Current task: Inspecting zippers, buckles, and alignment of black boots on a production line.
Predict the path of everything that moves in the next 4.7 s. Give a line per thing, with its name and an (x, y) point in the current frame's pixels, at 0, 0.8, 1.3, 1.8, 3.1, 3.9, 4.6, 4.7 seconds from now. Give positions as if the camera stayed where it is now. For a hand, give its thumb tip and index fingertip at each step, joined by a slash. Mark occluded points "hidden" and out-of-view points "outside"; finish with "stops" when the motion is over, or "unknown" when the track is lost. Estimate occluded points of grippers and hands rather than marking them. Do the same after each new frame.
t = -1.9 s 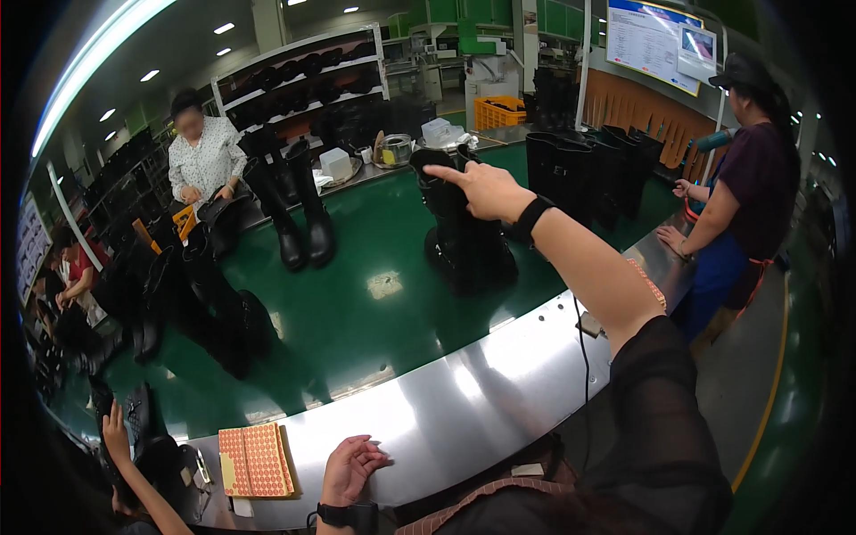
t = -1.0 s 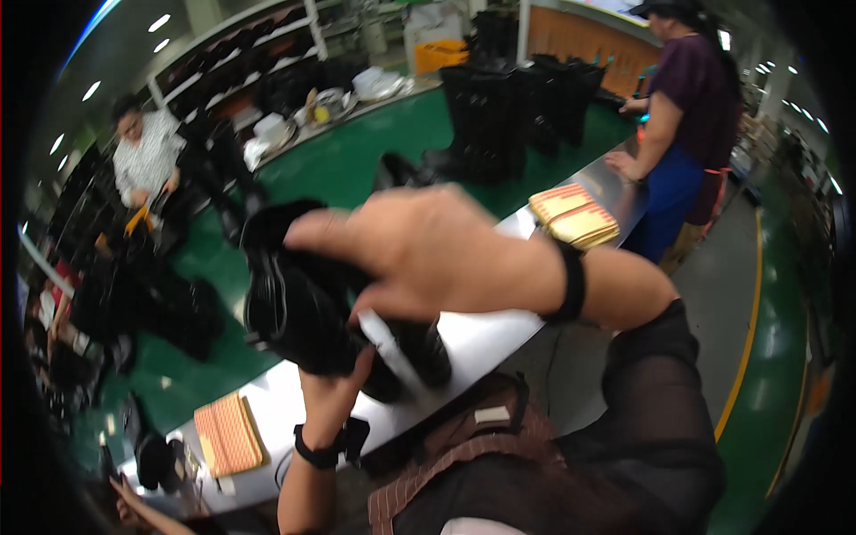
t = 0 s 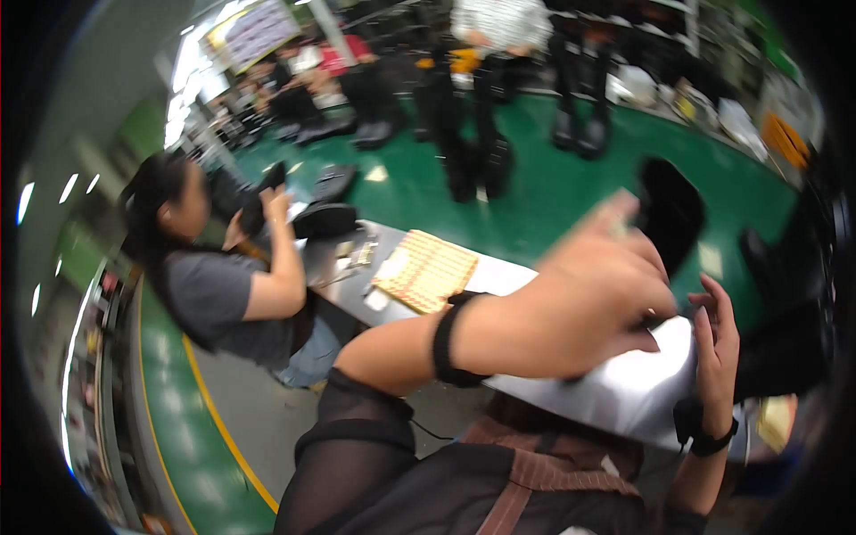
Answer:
black quilted tall boot: (649, 247) (607, 284) (626, 276) (611, 255) (587, 320) (595, 281) (571, 281) (588, 290)
left hand: (634, 341)/(658, 309) (518, 377)/(549, 366) (566, 388)/(604, 374) (529, 349)/(576, 320) (454, 440)/(475, 452) (577, 374)/(572, 325) (571, 375)/(565, 343) (572, 376)/(569, 348)
right hand: (698, 317)/(703, 281) (662, 230)/(653, 269) (674, 241)/(640, 252) (677, 234)/(666, 273) (653, 212)/(637, 252) (596, 357)/(599, 354) (594, 352)/(591, 368) (604, 350)/(600, 368)

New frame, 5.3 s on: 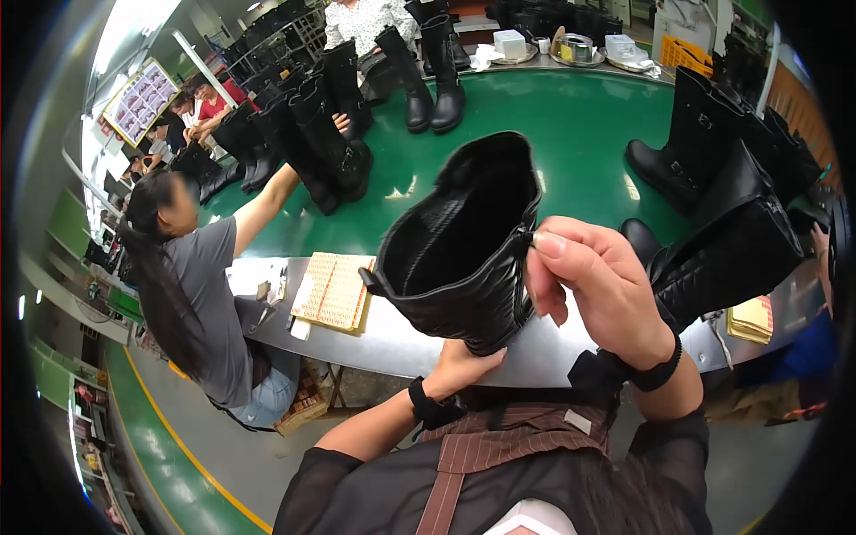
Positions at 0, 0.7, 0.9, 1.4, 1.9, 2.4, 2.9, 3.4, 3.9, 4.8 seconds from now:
black quilted tall boot: (465, 261) (431, 232) (415, 226) (407, 236) (416, 242) stops
black quilted tall boot: (716, 247) (716, 247) (716, 247) (710, 254) (706, 279) (714, 295) (727, 294) (686, 292) (667, 288) (685, 254)
left hand: (504, 351)/(500, 331) (493, 316)/(485, 283) (487, 318)/(478, 286) (465, 323)/(447, 298) (621, 326)/(598, 255) (641, 238)/(628, 276) (662, 313)/(661, 292) (628, 336)/(617, 334) (614, 336)/(606, 357) (670, 296)/(651, 319)
right hand: (546, 236)/(540, 292) (577, 273)/(575, 257) (574, 307)/(576, 286) (762, 242)/(786, 220) (718, 352)/(749, 334) (740, 418)/(761, 408) (767, 392)/(806, 328) (641, 347)/(651, 331) (625, 353)/(633, 336) (629, 346)/(643, 320)

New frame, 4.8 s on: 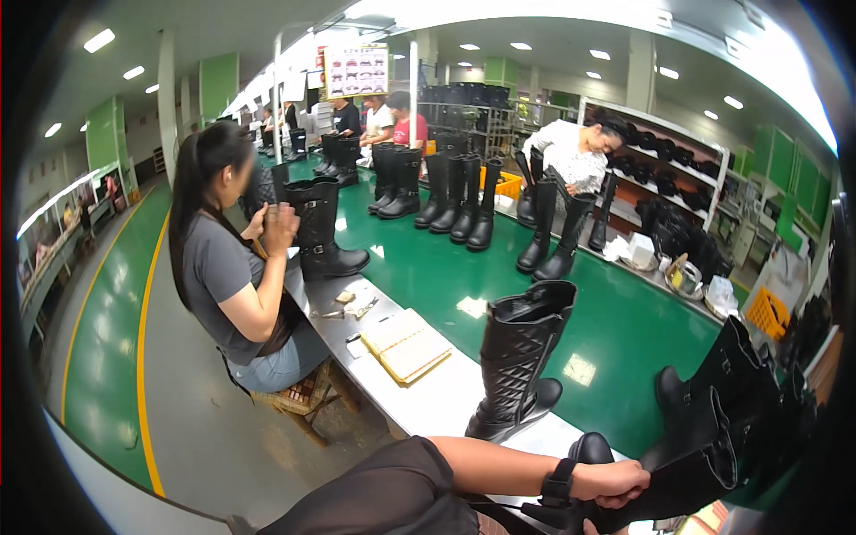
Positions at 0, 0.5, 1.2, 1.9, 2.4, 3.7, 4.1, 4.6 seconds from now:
black quilted tall boot: (671, 471) (670, 463) (665, 484) (671, 483) (676, 471) (671, 496) (664, 492) (667, 513)
left hand: (645, 483)/(624, 493) (649, 477)/(641, 478) (666, 444)/(718, 419) (653, 489)/(639, 484) (683, 465)/(656, 483) (607, 473)/(613, 421) (614, 437)/(608, 400) (611, 438)/(615, 411)
right hand: (587, 520)/(609, 507) (584, 516)/(616, 495) (580, 520)/(604, 506) (581, 529)/(612, 510) (584, 523)/(610, 506) (637, 508)/(630, 489) (627, 518)/(627, 497) outside/(622, 519)

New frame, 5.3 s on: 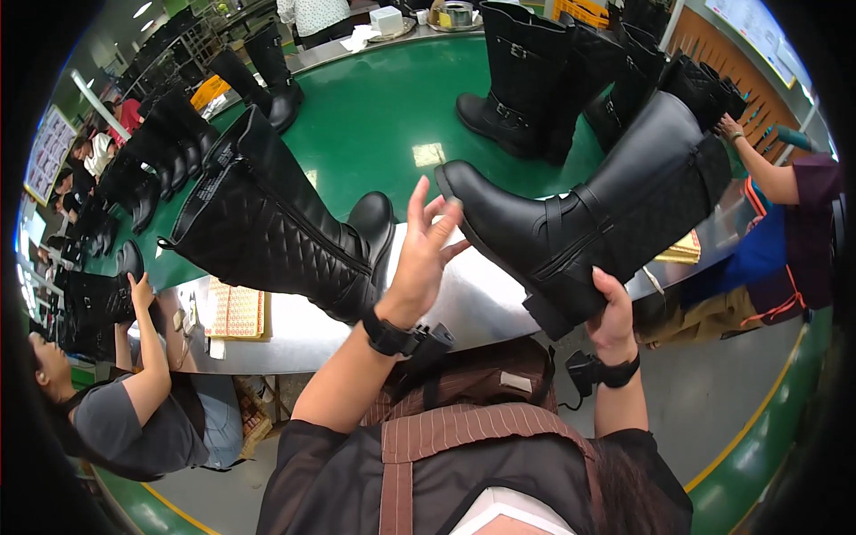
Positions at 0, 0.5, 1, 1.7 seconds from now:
black quilted tall boot: (602, 221) (580, 212) (534, 201) (536, 206)
left hand: (457, 207)/(431, 185) (468, 259)/(478, 226) (456, 249)/(449, 218) (479, 245)/(447, 214)
right hand: (596, 271)/(569, 259) (575, 271)/(560, 253) (690, 231)/(693, 229) (686, 232)/(687, 233)

